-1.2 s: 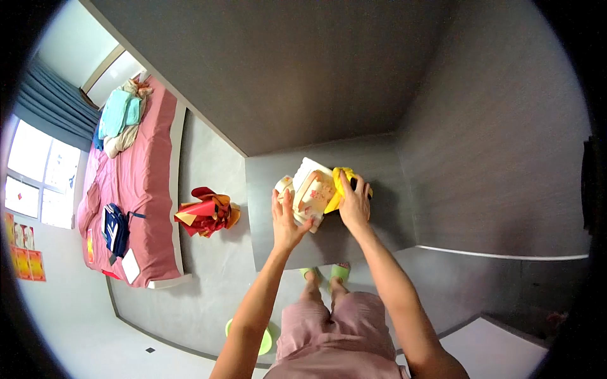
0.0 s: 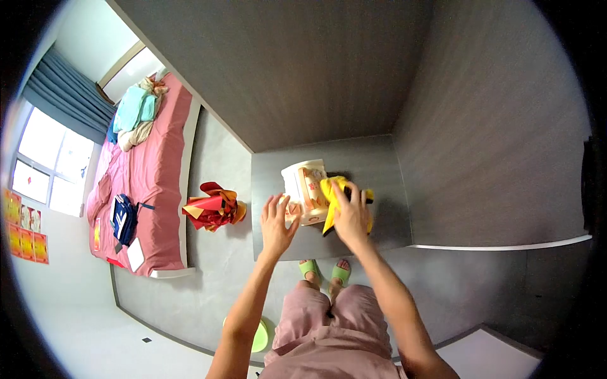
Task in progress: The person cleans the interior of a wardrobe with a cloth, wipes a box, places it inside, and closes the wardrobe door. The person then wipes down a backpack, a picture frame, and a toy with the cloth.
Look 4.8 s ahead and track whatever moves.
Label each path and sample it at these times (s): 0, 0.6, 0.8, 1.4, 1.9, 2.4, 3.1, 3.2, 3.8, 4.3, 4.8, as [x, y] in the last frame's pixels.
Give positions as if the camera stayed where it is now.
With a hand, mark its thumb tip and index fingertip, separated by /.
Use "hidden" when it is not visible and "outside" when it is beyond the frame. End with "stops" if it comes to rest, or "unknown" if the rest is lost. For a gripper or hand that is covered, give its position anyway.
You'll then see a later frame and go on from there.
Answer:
cream and orange toy house: [305, 192] [299, 194] [300, 201] [304, 199] [304, 197] [290, 198] [275, 222] [273, 219] [275, 211] [278, 206] [267, 198]
yellow cleaning cloth: [341, 201] [340, 206] [343, 198] [327, 222] [329, 210] [328, 197] [300, 199] [295, 207] [304, 209] [317, 213] [311, 227]
left hand: [294, 214]/[288, 197] [314, 214]/[295, 197] [297, 218]/[278, 202] [311, 206]/[305, 195] [312, 201]/[308, 191] [275, 202]/[261, 207] [242, 216]/[251, 224] [242, 216]/[250, 223] [243, 207]/[251, 215] [241, 209]/[249, 216] [230, 195]/[239, 200]
right hand: [338, 204]/[334, 179] [343, 209]/[347, 189] [349, 199]/[349, 176] [328, 229]/[330, 208] [320, 219]/[325, 197] [332, 196]/[336, 180] [299, 205]/[287, 186] [290, 217]/[272, 203] [295, 217]/[285, 202] [317, 220]/[307, 202] [313, 230]/[315, 209]

